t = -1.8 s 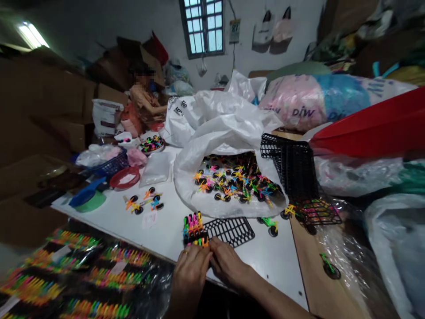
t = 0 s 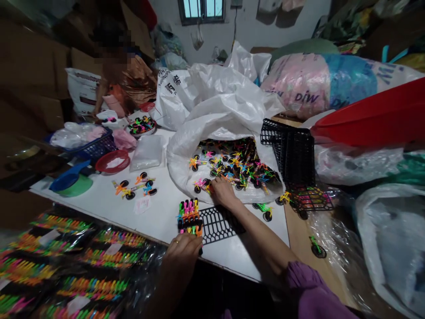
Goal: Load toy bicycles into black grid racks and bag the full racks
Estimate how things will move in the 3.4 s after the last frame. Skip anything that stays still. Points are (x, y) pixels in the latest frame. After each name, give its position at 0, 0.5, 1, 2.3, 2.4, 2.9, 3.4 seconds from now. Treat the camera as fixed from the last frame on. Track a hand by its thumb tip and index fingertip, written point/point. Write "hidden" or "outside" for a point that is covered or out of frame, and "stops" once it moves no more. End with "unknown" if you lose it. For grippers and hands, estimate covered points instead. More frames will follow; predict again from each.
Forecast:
black grid rack: (210, 225) (212, 225) (217, 224) (216, 232) (216, 233) (215, 237) (215, 223)
pink toy bicycle: (201, 185) (201, 185) (215, 202) (197, 254) (197, 257) (193, 262) (192, 242)
green toy bicycle: hidden hidden hidden hidden hidden (216, 194) (217, 207)
left hand: (198, 245)/(203, 239) (199, 242)/(203, 240) (191, 229)/(195, 221) (201, 223)/(206, 219) (201, 225)/(206, 221) (203, 229)/(205, 226) (200, 211)/(201, 209)
right hand: (215, 188)/(212, 186) (209, 185)/(209, 185) (214, 216)/(208, 214) (236, 176)/(233, 178) (232, 179)/(229, 180) (222, 204)/(225, 202) (211, 223)/(217, 222)

